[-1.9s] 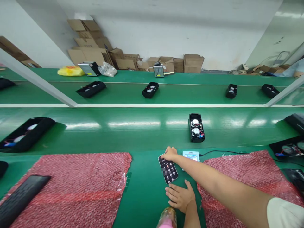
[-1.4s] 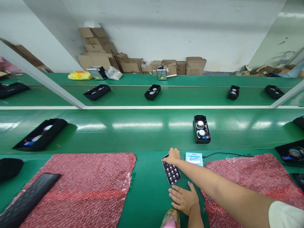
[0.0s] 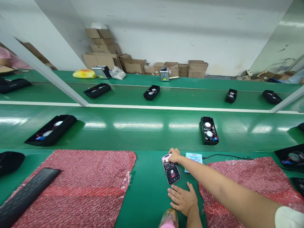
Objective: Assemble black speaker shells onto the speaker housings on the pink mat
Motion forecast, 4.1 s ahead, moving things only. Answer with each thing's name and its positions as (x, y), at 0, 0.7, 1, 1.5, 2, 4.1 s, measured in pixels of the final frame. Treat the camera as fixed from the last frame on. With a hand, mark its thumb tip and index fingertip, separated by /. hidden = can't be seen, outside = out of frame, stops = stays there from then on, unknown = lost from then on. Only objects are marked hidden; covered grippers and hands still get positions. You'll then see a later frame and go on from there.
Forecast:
black speaker housing with two silver drivers: (209, 130) (209, 130) (209, 130) (209, 130) (216, 131) (259, 211)
right hand: (168, 163)/(169, 154) (172, 179)/(167, 151) (175, 183)/(165, 153) (191, 140)/(187, 137) (223, 132)/(218, 128) (252, 212)/(255, 206)

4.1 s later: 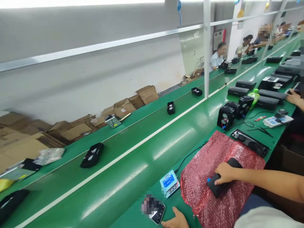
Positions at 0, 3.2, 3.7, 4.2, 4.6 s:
left hand: (173, 208)/(159, 224) (168, 212)/(159, 216) unknown
right hand: (216, 185)/(220, 177) (218, 187)/(220, 177) (212, 177)/(220, 177) (211, 175)/(220, 176) (211, 175)/(220, 176)

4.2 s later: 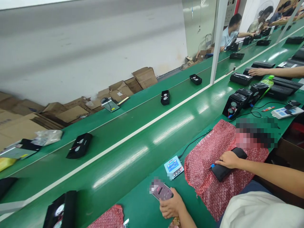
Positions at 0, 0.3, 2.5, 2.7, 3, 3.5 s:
right hand: (215, 162)/(222, 163) (215, 161)/(222, 162) (216, 164)/(216, 160) (196, 180)/(197, 175) (171, 196)/(162, 199) (219, 172)/(220, 164)

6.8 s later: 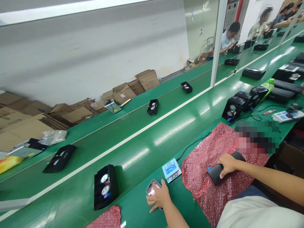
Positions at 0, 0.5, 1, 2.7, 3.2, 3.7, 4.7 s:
right hand: (220, 177)/(222, 167) (221, 178)/(222, 168) (220, 177)/(222, 167) (220, 177)/(219, 171) (221, 176)/(220, 170) (153, 215)/(154, 211) (169, 214)/(169, 210)

